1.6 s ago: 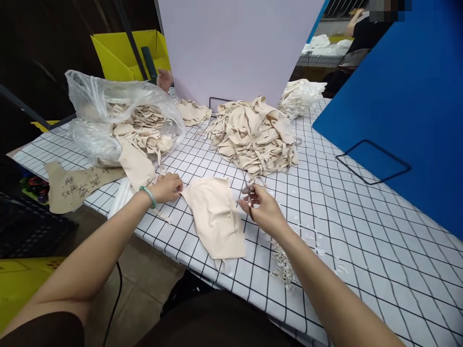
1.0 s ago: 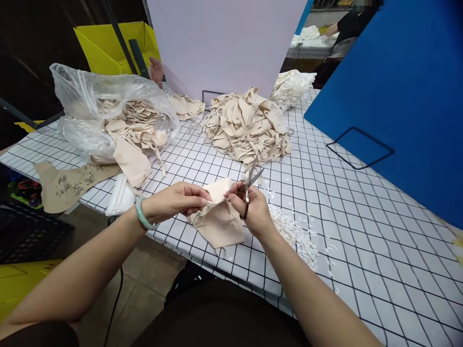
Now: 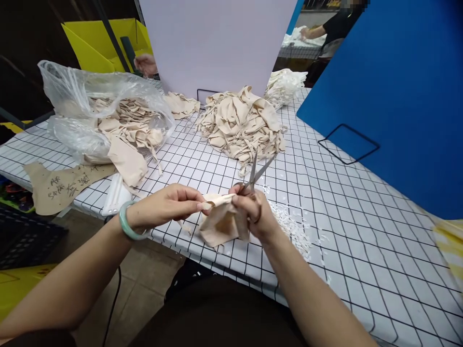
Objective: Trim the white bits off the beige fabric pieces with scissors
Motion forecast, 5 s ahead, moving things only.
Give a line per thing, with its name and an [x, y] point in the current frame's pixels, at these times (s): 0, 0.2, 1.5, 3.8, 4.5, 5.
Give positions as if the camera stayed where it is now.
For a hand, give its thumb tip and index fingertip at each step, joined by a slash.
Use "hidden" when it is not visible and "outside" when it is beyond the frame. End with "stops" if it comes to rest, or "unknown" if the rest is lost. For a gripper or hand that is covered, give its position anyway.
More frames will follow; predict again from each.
metal scissors: [251, 184] [228, 176] [259, 233] [260, 172] [260, 176] [260, 178]
beige fabric piece with straps: [223, 219] [223, 223] [222, 214] [219, 203] [219, 194] [219, 188]
heap of beige fabric pieces: [241, 125] [241, 125] [241, 125] [241, 125] [226, 117] [221, 119]
left hand: [210, 205]/[210, 216] [219, 212]/[222, 224] [254, 220]/[259, 233] [235, 182]/[230, 169] [195, 59]/[192, 53] [224, 135]/[226, 126]
right hand: [226, 199]/[227, 199] [216, 195]/[218, 195] [240, 242]/[262, 250] [251, 171]/[257, 165] unknown

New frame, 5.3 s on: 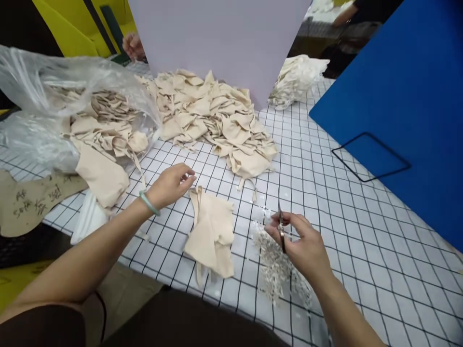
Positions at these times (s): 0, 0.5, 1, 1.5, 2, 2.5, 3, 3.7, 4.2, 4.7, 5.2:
metal scissors: [281, 226] [213, 247] [267, 229] [273, 210] [238, 229] [231, 233] [243, 272] [262, 296] [264, 296] [287, 304] [320, 312]
beige fabric piece with straps: [212, 233] [207, 227] [222, 228] [225, 229] [210, 248] [220, 287] [223, 303] [211, 275] [212, 273] [233, 273] [225, 268]
left hand: [195, 175]/[195, 176] [183, 212]/[189, 214] [195, 191]/[202, 186] [219, 236]/[211, 237] [204, 267]/[201, 265] [210, 308]/[219, 313] [219, 273]/[228, 286] [252, 289]/[257, 307] [256, 289]/[261, 306] [287, 299]/[293, 317] [271, 301]/[265, 308]
right hand: [265, 222]/[273, 217] [216, 257]/[217, 248] [245, 235]/[258, 227] [240, 224]/[257, 213] [218, 236]/[227, 216] [208, 277]/[211, 243] [229, 293]/[243, 278] [246, 312]/[273, 323] [248, 307]/[274, 323] [271, 306]/[297, 338] [285, 315]/[293, 294]

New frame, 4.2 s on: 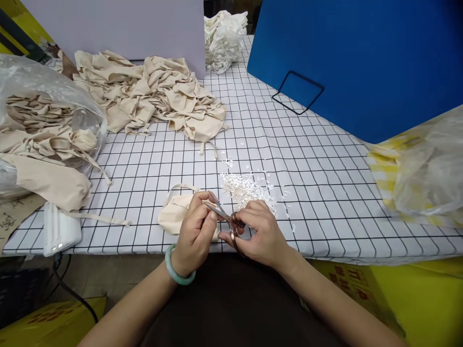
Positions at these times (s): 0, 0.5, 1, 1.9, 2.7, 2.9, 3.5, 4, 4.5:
metal scissors: [230, 220] [251, 220] [272, 213] [195, 195] [183, 181] [179, 178] [167, 187] [184, 194] [204, 219]
beige fabric piece with straps: [177, 215] [195, 209] [192, 211] [194, 229] [196, 223] [195, 223] [187, 235] [195, 236] [196, 234]
left hand: [213, 211]/[222, 222] [241, 210]/[249, 221] [233, 218]/[231, 226] [116, 184]/[103, 178] [172, 201]/[170, 204] [155, 201]/[158, 202] [151, 208]/[170, 217] [171, 205]/[185, 217] [177, 217]/[191, 228]
right hand: [219, 232]/[241, 234] [239, 226]/[262, 239] [248, 226]/[255, 213] [179, 205]/[186, 195] [170, 197]/[180, 185] [164, 202]/[176, 190] [153, 217]/[165, 200] [169, 220]/[180, 205] [195, 240]/[211, 231]

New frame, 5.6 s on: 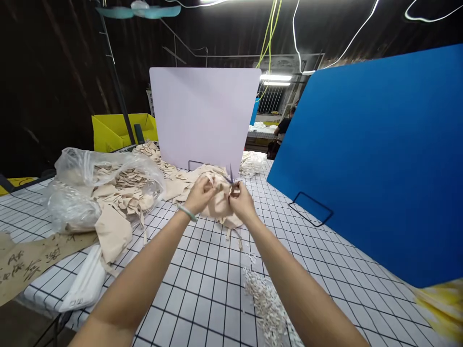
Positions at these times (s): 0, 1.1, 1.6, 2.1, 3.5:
metal scissors: [232, 185] hidden hidden hidden [224, 306]
beige fabric piece with straps: [219, 196] [220, 184] stops
bundle of beige fabric pieces: [119, 204] [119, 204] [111, 208] [111, 167] [153, 249]
left hand: [218, 195]/[217, 193] [159, 232]/[164, 222] unknown
right hand: [227, 200]/[229, 196] [153, 264]/[150, 256] [120, 207]/[125, 200] [121, 158]/[117, 150] [191, 237]/[190, 231]

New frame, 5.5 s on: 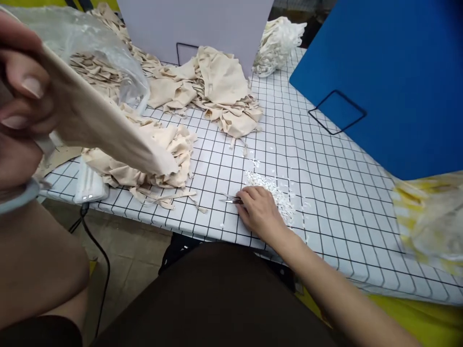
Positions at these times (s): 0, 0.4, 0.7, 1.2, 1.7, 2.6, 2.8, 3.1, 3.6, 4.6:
metal scissors: [237, 200] [263, 207] [263, 207] [263, 207] [253, 203] [265, 179] [268, 176] [276, 174] [303, 159] [267, 218]
beige fabric piece with straps: hidden hidden [213, 170] [207, 168] [207, 175] [216, 180] [213, 180] [221, 180] [231, 184] [227, 183]
right hand: [236, 207]/[232, 202] [234, 223]/[231, 229] [245, 199]/[244, 174] [229, 171]/[227, 169] [267, 199]/[261, 202] [262, 185]/[268, 180] [260, 189]/[264, 183] [250, 192]/[248, 188] [236, 184]/[243, 178] [248, 234]/[267, 236]

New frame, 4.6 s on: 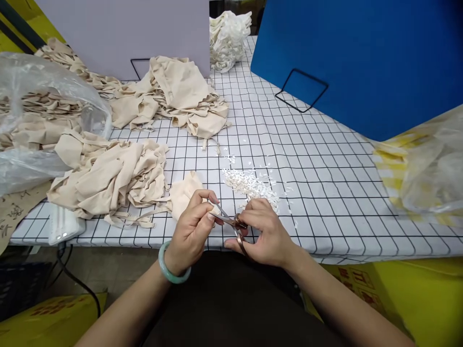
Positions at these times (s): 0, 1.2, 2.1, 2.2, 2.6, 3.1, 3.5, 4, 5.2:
metal scissors: [233, 222] [252, 221] [212, 216] [194, 208] [219, 189] [176, 184] [217, 215] [200, 192] [221, 220]
beige fabric piece with straps: [187, 194] [197, 196] [189, 206] [181, 205] [187, 203] [176, 239] [199, 244] [197, 242] [210, 250]
left hand: [213, 211]/[222, 228] [240, 212]/[244, 227] [170, 194]/[172, 200] [158, 192]/[161, 198] [168, 215]/[170, 223] [172, 202]/[187, 217] [196, 201]/[206, 212] [189, 218]/[196, 234] [206, 214]/[216, 229]
right hand: [223, 240]/[244, 237] [238, 228]/[261, 238] [196, 229]/[209, 208] [196, 218]/[202, 207] [209, 201]/[217, 191] [170, 206]/[184, 195] [201, 225]/[212, 214] [188, 211]/[193, 204] [205, 236]/[231, 235]

